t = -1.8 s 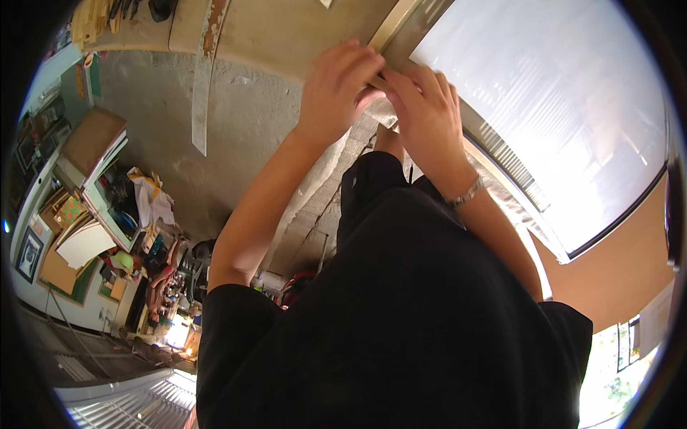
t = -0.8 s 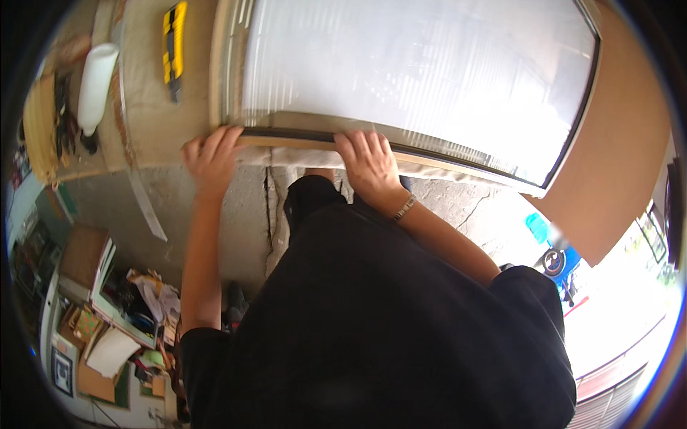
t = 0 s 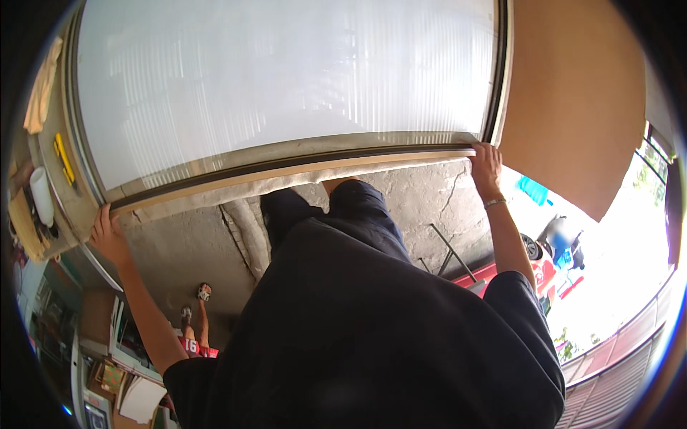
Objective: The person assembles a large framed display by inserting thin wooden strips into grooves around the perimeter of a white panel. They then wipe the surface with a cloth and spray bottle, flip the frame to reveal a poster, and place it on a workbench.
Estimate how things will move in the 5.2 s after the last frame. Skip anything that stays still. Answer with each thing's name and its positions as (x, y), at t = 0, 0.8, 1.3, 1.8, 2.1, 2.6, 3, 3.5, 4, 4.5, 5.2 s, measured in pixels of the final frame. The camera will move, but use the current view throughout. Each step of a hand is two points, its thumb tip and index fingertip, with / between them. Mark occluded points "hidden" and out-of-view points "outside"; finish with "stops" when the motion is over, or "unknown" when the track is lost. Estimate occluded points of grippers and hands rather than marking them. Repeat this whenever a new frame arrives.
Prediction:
long thin black strip: hidden hidden hidden (364, 337) (364, 337) (364, 337) (363, 345) (346, 366) (369, 373) (592, 21) outside
left hand: (113, 213)/(105, 203) (259, 210)/(250, 200) (283, 186)/(283, 183) (305, 245)/(310, 241) (344, 267)/(348, 258) (375, 316)/(374, 309) (372, 336)/(367, 333) (355, 385)/(347, 386) (433, 387)/(438, 382) (621, 78)/(611, 70) outside
right hand: (468, 156)/(472, 145) (358, 113)/(358, 107) (390, 100)/(396, 100) (246, 118)/(270, 97) (234, 222)/(232, 210) (351, 321)/(340, 323) (350, 333)/(345, 335) (358, 369)/(352, 377) (485, 253)/(488, 251) (529, 126)/(531, 115) unknown

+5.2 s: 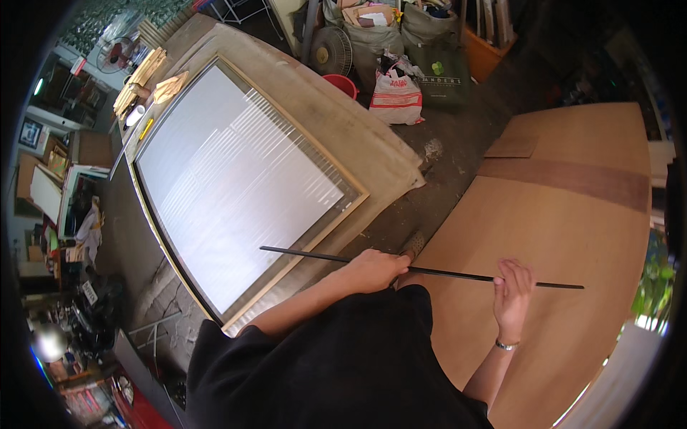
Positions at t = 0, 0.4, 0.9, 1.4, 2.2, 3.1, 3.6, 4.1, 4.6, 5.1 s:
long thin black strip: (421, 270) (434, 184) (415, 104) (361, 112) (255, 119) (249, 98) (248, 92) stops
left hand: (402, 270)/(399, 266) (408, 183)/(406, 188) (399, 114)/(399, 126) (379, 150)/(383, 155) (287, 162)/(292, 163) (301, 166)/(298, 166) (310, 166)/(303, 164) (314, 165)/(306, 162) stops
right hand: (499, 274)/(504, 263) (510, 156)/(508, 157) (460, 62)/(459, 66) (334, 52)/(334, 54) (225, 82)/(226, 83) (223, 61)/(216, 64) (223, 58)/(217, 63) (223, 58)/(218, 63) (222, 57)/(217, 64) (233, 65)/(228, 71)

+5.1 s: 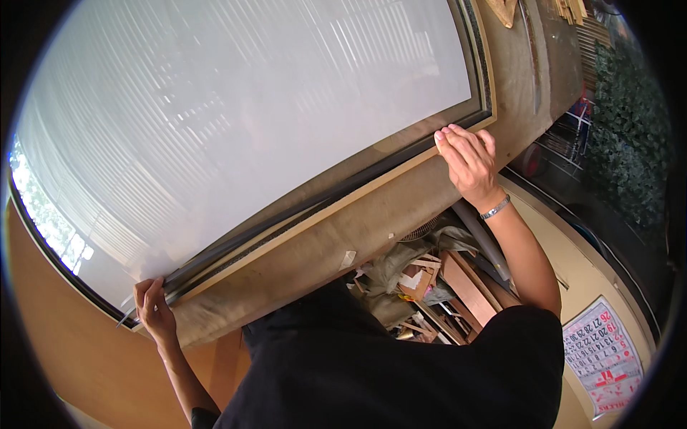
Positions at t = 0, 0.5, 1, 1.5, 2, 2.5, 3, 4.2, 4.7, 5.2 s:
long thin black strip: (313, 202) (297, 212) (289, 219) (275, 225) (268, 230) (247, 239) (223, 251) (205, 258) stops
left hand: (158, 287)/(158, 278) (164, 287)/(162, 276) (170, 284)/(167, 279) (174, 283)/(171, 278) (180, 289)/(175, 282) (184, 289)/(181, 285) (170, 296)/(166, 293) (156, 302)/(155, 300) (144, 305)/(145, 305) (149, 316)/(138, 313)
right hand: (447, 148)/(440, 132) (408, 170)/(398, 154) (379, 189)/(367, 174) (344, 205)/(329, 191) (316, 223)/(300, 206) (254, 263)/(235, 249) (222, 274)/(206, 265) (188, 295)/(172, 287) (173, 302)/(161, 297) (175, 300)/(160, 296)

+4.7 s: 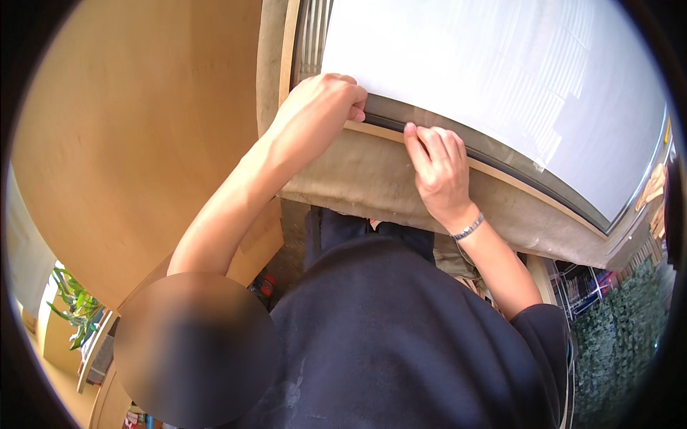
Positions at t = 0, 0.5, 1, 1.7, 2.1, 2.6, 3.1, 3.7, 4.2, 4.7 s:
long thin black strip: (456, 149) (453, 147) (393, 127) (497, 161) (523, 178) (552, 195) (564, 199) (570, 207) (540, 189) (540, 189)
left hand: (354, 110)/(350, 110) (321, 124)/(324, 106) (332, 125)/(289, 87) (306, 121)/(309, 104) (278, 117)/(282, 102) (266, 116)/(260, 100) (397, 148)/(416, 134) (530, 197)/(543, 189) (300, 121)/(303, 106) (312, 149)/(310, 130)
right hand: (417, 148)/(412, 129) (420, 149)/(412, 128) (353, 135)/(354, 114) (358, 138)/(360, 120) (535, 202)/(548, 192) (588, 232)/(599, 227) (576, 228)/(591, 220) (550, 207)/(556, 199) (591, 230)/(598, 224) (574, 214)/(587, 208)

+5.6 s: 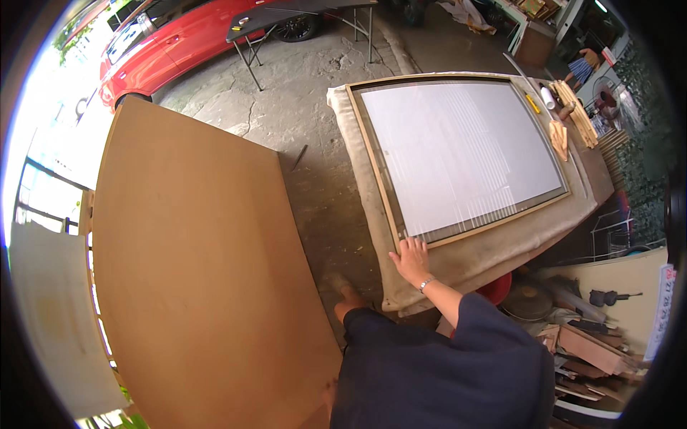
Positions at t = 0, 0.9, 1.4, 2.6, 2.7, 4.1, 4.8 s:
shorter thin black strip: hidden hidden outside outside outside (333, 9) (404, 64)
left hand: (329, 379)/(330, 382) (257, 211)/(258, 218) (238, 115)/(239, 118) (315, 14)/(320, 17) (317, 13)/(321, 16) (342, 52)/(341, 54) (378, 88)/(378, 89)
right hand: (392, 253)/(403, 247) (358, 91)/(363, 98) (344, 57)/(348, 64) (330, 12)/(332, 14) (331, 13)/(332, 14) (335, 64)/(336, 68) (391, 146)/(388, 149)

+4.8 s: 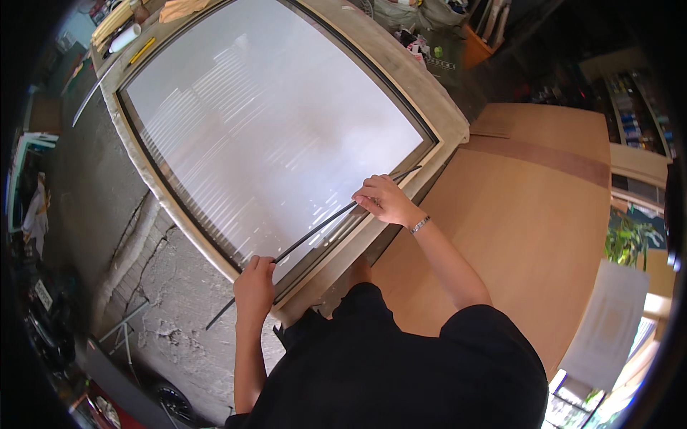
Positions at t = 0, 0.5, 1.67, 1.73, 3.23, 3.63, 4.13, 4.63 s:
shorter thin black strip: (313, 231) (388, 161) (346, 194) (345, 197) (374, 171) (377, 174) (374, 176) (365, 184)
left hand: (272, 265)/(271, 263) (309, 239)/(311, 235) (326, 245)/(325, 236) (327, 245)/(325, 237) (315, 259)/(318, 249) (314, 264)/(318, 251) (318, 262)/(320, 250) (323, 255)/(323, 245)
right hand: (360, 199)/(361, 201) (387, 179)/(389, 177) (425, 154)/(417, 152) (424, 154)/(417, 152) (441, 151)/(430, 144) (443, 150)/(430, 145) (441, 150)/(431, 144) (421, 171)/(412, 166)

